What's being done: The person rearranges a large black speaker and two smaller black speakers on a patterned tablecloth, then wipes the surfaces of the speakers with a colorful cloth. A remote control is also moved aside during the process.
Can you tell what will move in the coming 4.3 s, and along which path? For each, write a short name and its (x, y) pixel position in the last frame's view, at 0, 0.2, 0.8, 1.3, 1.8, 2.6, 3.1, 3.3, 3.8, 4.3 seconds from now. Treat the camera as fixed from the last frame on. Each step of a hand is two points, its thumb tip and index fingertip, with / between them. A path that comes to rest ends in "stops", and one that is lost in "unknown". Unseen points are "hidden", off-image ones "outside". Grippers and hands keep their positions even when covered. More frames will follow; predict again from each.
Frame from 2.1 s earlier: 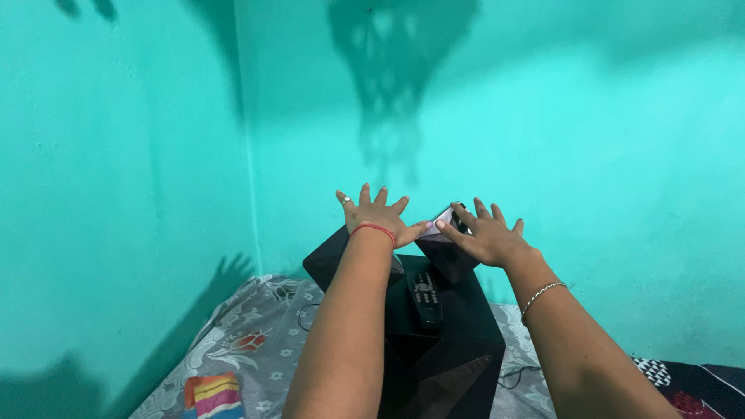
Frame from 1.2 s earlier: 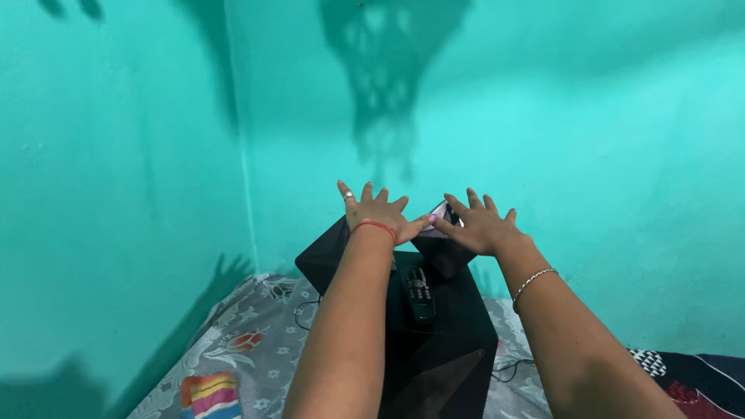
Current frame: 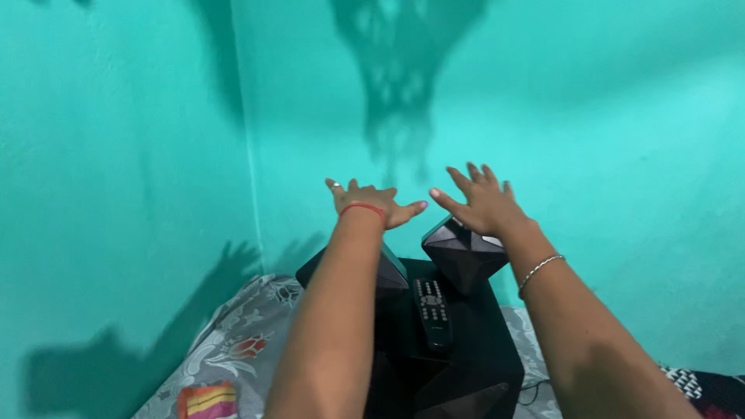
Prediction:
small black cube speaker: (384, 274) (384, 274) (359, 258) (360, 258) (332, 252) (267, 293) (294, 350) (291, 353) (285, 356) (279, 354)
left hand: (426, 205)/(391, 196) (411, 200)/(374, 192) (337, 207)/(313, 230) (298, 230)/(305, 259) (285, 219)/(307, 233) (240, 273)/(266, 272) (264, 330)/(277, 326) (262, 333)/(270, 327) (252, 336)/(257, 325) (262, 334)/(261, 315)
right hand: (433, 197)/(452, 169) (406, 189)/(421, 162) (364, 209)/(385, 211) (354, 197)/(373, 208) (332, 201)/(347, 210) (295, 276)/(314, 265) (321, 341)/(329, 327) (316, 348)/(317, 337) (315, 358)/(315, 357) (299, 342)/(315, 319)

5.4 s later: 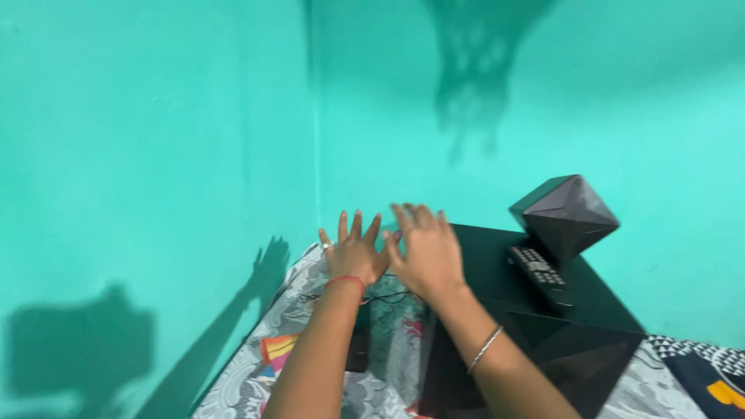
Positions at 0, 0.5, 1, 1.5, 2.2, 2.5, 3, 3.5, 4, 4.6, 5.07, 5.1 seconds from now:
black remote control: (540, 277) (507, 261) (516, 274) (522, 277) (658, 302) (670, 357) outside stops
left hand: (392, 239)/(377, 215) (504, 260)/(481, 234) (534, 289)/(511, 252) (549, 295)/(528, 262) (689, 328)/(654, 291) (698, 382)/(668, 346) outside/(637, 414) outside/(627, 413) outside/(639, 380) (732, 279)/(688, 233) (590, 231)/(540, 208) (578, 224)/(525, 207)
right hand: (388, 238)/(399, 207) (511, 277)/(541, 245) (544, 294)/(546, 267) (562, 303)/(562, 269) (712, 337)/(705, 296) (723, 394)/(710, 351) outside outside outside/(671, 387) (711, 334)/(696, 270) (654, 239)/(642, 204) (654, 226)/(641, 197)

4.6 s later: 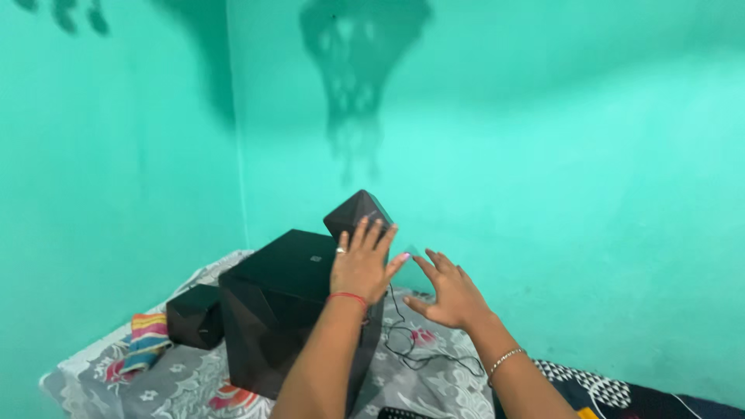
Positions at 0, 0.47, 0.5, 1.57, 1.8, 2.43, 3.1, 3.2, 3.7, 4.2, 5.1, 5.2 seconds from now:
small black cube speaker: (357, 216) (357, 216) (357, 216) (394, 221) (430, 222) (447, 293) (430, 322) (427, 322) (434, 329) (447, 336) (448, 353) (448, 353)
thin black speaker cable: (419, 356) (419, 356) (419, 356) (419, 356) (419, 356) (419, 356) (468, 385) (469, 384) (427, 303) (429, 315) stops
left hand: (406, 257)/(392, 224) (342, 224)/(325, 209) (337, 219)/(318, 209) (364, 200)/(362, 212) (404, 199)/(403, 212) (426, 275)/(434, 282) (401, 308)/(405, 318) (397, 309)/(400, 321) (410, 314)/(414, 319) (414, 321)/(425, 322) (442, 312)/(430, 291) (449, 311)/(437, 289)
right hand: (408, 302)/(418, 257) (375, 229)/(398, 208) (376, 220)/(400, 204) (404, 186)/(399, 200) (445, 193)/(437, 205) (479, 285)/(464, 286) (450, 368)/(452, 361) (455, 367)/(456, 362) (444, 302)/(442, 297) (467, 307)/(448, 311) (460, 307)/(468, 293) (459, 312)/(467, 294)

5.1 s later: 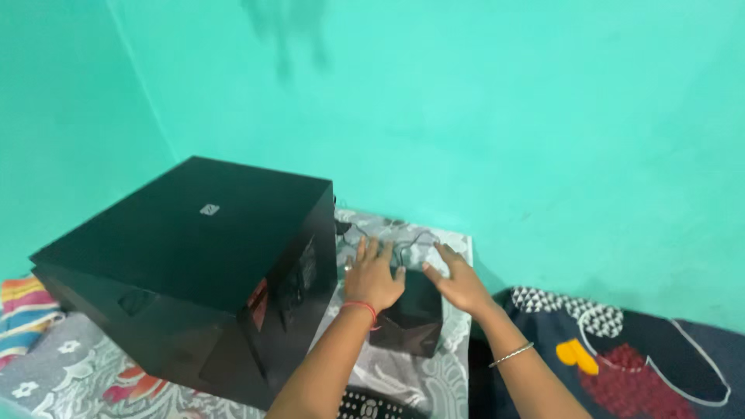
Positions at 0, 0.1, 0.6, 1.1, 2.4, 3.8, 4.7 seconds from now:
colorful striped cloth: (26, 317) (26, 317) (26, 317) (26, 317) (26, 317) outside (104, 225)
left hand: (400, 272)/(387, 243) (407, 274)/(395, 242) (417, 282)/(396, 235) (265, 227)/(265, 191) outside outside (70, 220)/(65, 185)
right hand: (423, 267)/(437, 243) (422, 273)/(437, 244) (420, 276)/(438, 254) (299, 231)/(335, 201) outside/(63, 186) outside/(20, 264) (105, 246)/(106, 203)

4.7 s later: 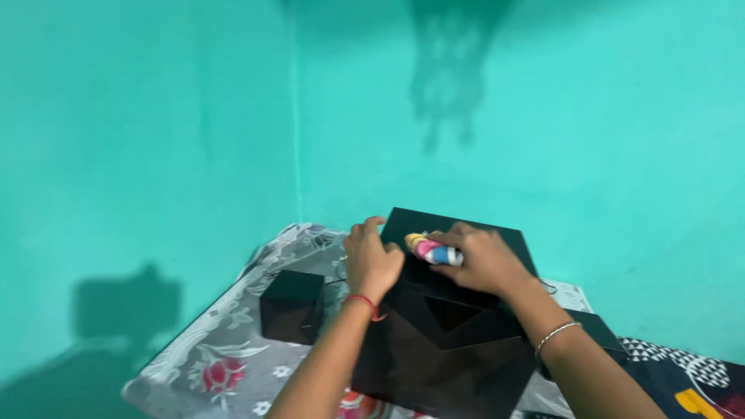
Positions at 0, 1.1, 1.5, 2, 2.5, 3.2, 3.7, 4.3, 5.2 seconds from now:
colorful striped cloth: (433, 250) (377, 262) (381, 255) (382, 235) (384, 220) (418, 217) (444, 225) stops
left hand: (388, 247)/(379, 221) (340, 220)/(379, 244) (346, 215)/(344, 228) (379, 251)/(394, 233) (405, 260)/(380, 236) (406, 251)/(387, 230) (405, 250)/(387, 229) (402, 235)/(400, 209) (401, 243)/(387, 228)
right hand: (442, 265)/(433, 233) (375, 274)/(363, 270) (375, 263)/(367, 261) (382, 240)/(371, 237) (382, 225)/(373, 223) (416, 218)/(417, 213) (443, 227)/(457, 227) (390, 248)/(384, 235) (451, 225)/(461, 216)

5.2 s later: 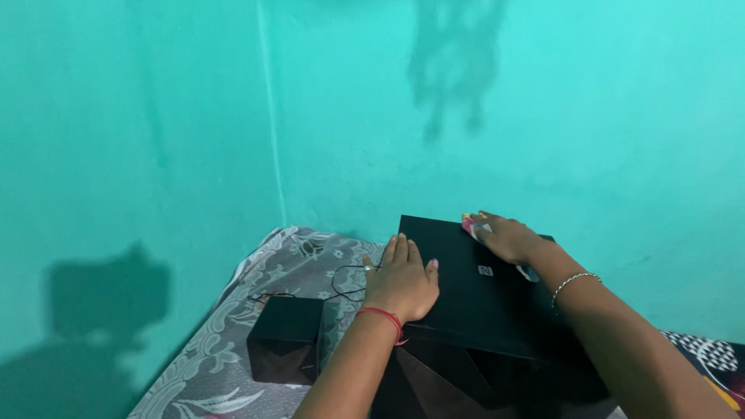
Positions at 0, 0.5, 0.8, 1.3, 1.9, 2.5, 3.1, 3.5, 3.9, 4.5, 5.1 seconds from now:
colorful striped cloth: (476, 226) (522, 237) (514, 245) (442, 241) (483, 275) (451, 264) (512, 263) (520, 310) (516, 289) (514, 239) (535, 250)
left hand: (431, 263)/(408, 240) (434, 264)/(412, 242) (434, 261)/(409, 243) (427, 246)/(405, 207) (427, 240)/(410, 201) (422, 258)/(404, 235) (431, 261)/(416, 240) (451, 268)/(443, 249) (481, 285)/(460, 270) (495, 285)/(478, 260) (493, 284)/(479, 266)
right hand: (477, 228)/(485, 214) (520, 238)/(526, 224) (515, 252)/(517, 232) (433, 250)/(437, 228) (412, 277)/(416, 267) (459, 274)/(447, 248) (516, 277)/(505, 254) (538, 322)/(514, 290) (528, 299)/(507, 279) (519, 243)/(512, 227) (543, 259)/(544, 250)

